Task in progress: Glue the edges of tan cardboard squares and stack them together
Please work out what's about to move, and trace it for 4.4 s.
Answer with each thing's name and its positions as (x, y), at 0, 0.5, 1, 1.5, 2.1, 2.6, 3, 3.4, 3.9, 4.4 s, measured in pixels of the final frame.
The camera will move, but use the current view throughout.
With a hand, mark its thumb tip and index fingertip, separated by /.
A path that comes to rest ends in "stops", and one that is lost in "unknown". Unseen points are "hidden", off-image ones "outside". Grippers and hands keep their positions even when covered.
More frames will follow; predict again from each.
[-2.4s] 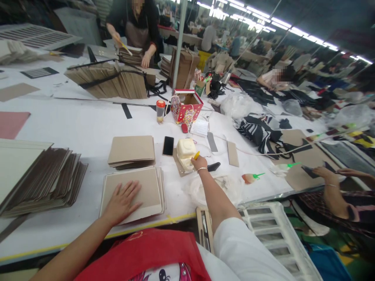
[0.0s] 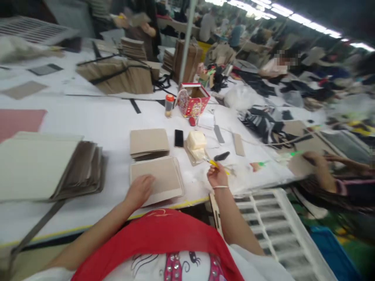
yellow-handled glue brush: (216, 165) (146, 160) (179, 155) (148, 161) (206, 167) (234, 171) (232, 167) (235, 170) (214, 161) (189, 157)
narrow pale strip: hidden hidden hidden hidden hidden hidden hidden (227, 167) (206, 171) (172, 167)
left hand: (152, 187)/(154, 180) (157, 193)/(158, 185) (157, 194)/(159, 184) (158, 194)/(159, 183) (159, 193)/(160, 184) (161, 193)/(160, 184) (162, 193)/(160, 184) (167, 187)/(166, 179) (207, 176)/(207, 175) (170, 171)/(168, 174)
right hand: (216, 162)/(214, 163) (137, 160)/(139, 162) (173, 154)/(174, 158) (144, 160)/(145, 163) (201, 165)/(198, 161) (233, 172)/(231, 170) (232, 170)/(230, 168) (233, 175)/(231, 168) (211, 172)/(207, 163) (181, 162)/(184, 158)

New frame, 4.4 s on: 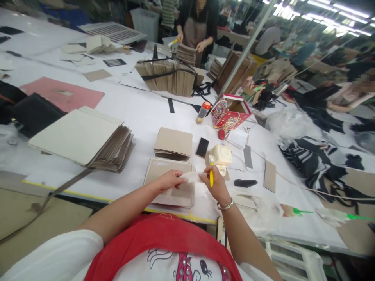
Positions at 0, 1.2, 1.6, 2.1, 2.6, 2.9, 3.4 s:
yellow-handled glue brush: (212, 174) (196, 166) (192, 163) (190, 164) (191, 164) (194, 163) (185, 180)
narrow pale strip: (191, 177) (171, 166) (169, 163) stops
left hand: (188, 181)/(184, 183) (155, 166)/(155, 168) (154, 161)/(150, 166) (154, 161)/(150, 166) (155, 161)/(150, 166) (151, 160)/(148, 160) (137, 178)/(137, 175)
right hand: (202, 176)/(205, 172) (189, 168)/(191, 166) (186, 164)/(189, 162) (186, 166)/(188, 163) (186, 166)/(188, 163) (187, 166)/(190, 161) (185, 185)/(180, 177)

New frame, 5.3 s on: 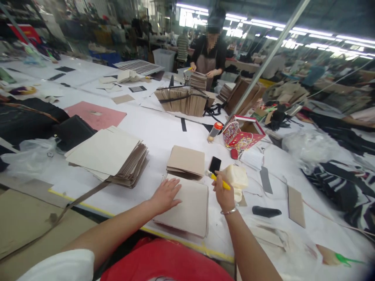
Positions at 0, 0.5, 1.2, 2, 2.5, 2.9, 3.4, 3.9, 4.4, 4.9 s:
yellow-handled glue brush: hidden (183, 150) (204, 164) (231, 191) (218, 186) (226, 197) (213, 209) (209, 209) (210, 207) (207, 204)
tan cardboard square: (186, 160) (186, 160) (186, 160) (186, 160) (192, 151) (193, 180) (182, 199) stops
left hand: (180, 201)/(181, 187) (193, 178)/(189, 169) (191, 173)/(190, 167) (190, 172)/(190, 172) (181, 154)/(178, 155) (169, 174)/(170, 172) (162, 194)/(160, 198) (161, 195)/(159, 199) (162, 196)/(159, 198) (158, 191)/(157, 188)

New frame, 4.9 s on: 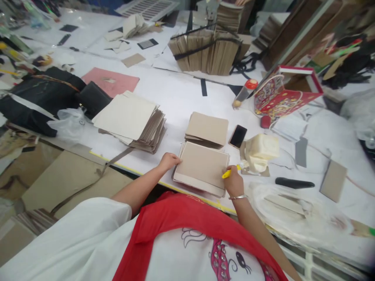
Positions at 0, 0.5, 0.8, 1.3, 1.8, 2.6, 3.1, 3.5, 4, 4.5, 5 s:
yellow-handled glue brush: (230, 172) (239, 169) (227, 151) (244, 162) (252, 194) (285, 210) (308, 210) (241, 178) (233, 156) (233, 156) (238, 156)
narrow pale strip: hidden hidden hidden hidden hidden hidden (280, 200) (216, 172) (208, 152) stops
left hand: (179, 156)/(178, 154) (183, 160)/(181, 156) (204, 176)/(206, 170) (204, 178)/(207, 171) (205, 179)/(207, 172) (206, 182)/(211, 174) (241, 189)/(236, 169) (203, 162)/(201, 163) (191, 147)/(188, 150) stops
right hand: (225, 172)/(228, 170) (229, 169)/(236, 168) (232, 146)/(222, 147) (235, 157)/(233, 159) (247, 193)/(245, 190) (284, 213)/(280, 209) (295, 205)/(295, 199) (232, 181)/(235, 174) (225, 156)/(230, 153) (226, 155)/(231, 152) (227, 155)/(236, 152)

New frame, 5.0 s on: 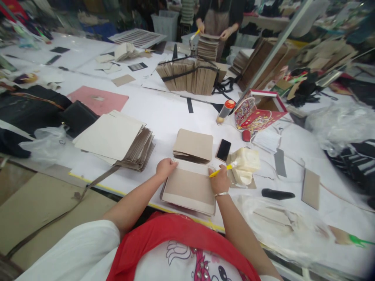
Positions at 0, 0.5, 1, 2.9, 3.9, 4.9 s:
yellow-handled glue brush: (221, 170) (222, 179) (197, 182) hidden (177, 167) (218, 187)
cream backing sheet: (110, 135) (109, 135) (165, 172) (188, 187) stops
left hand: (176, 163)/(172, 167) (119, 160)/(116, 153) (173, 210)/(183, 205) (200, 157)/(199, 153) (195, 201)/(201, 192) (196, 204)/(200, 193)
right hand: (211, 170)/(219, 166) (211, 178)/(216, 173) (187, 185)/(192, 181) unknown

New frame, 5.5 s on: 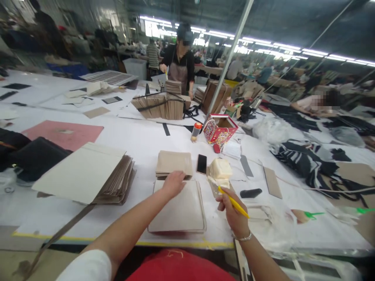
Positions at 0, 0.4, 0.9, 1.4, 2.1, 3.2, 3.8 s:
yellow-handled glue brush: (230, 200) (241, 209) (220, 195) (214, 204) (202, 203) stops
tan cardboard square: (174, 162) (173, 164) (176, 152) (182, 195) (175, 201) (173, 201) (176, 200)
left hand: (185, 186)/(185, 177) (179, 177)/(178, 173) (176, 164)/(174, 158) (159, 202)/(160, 204) (154, 205)/(151, 212) stops
right hand: (224, 199)/(221, 191) (234, 205)/(231, 201) (213, 191)/(213, 190) (210, 203)/(210, 201) (197, 202)/(198, 202) stops

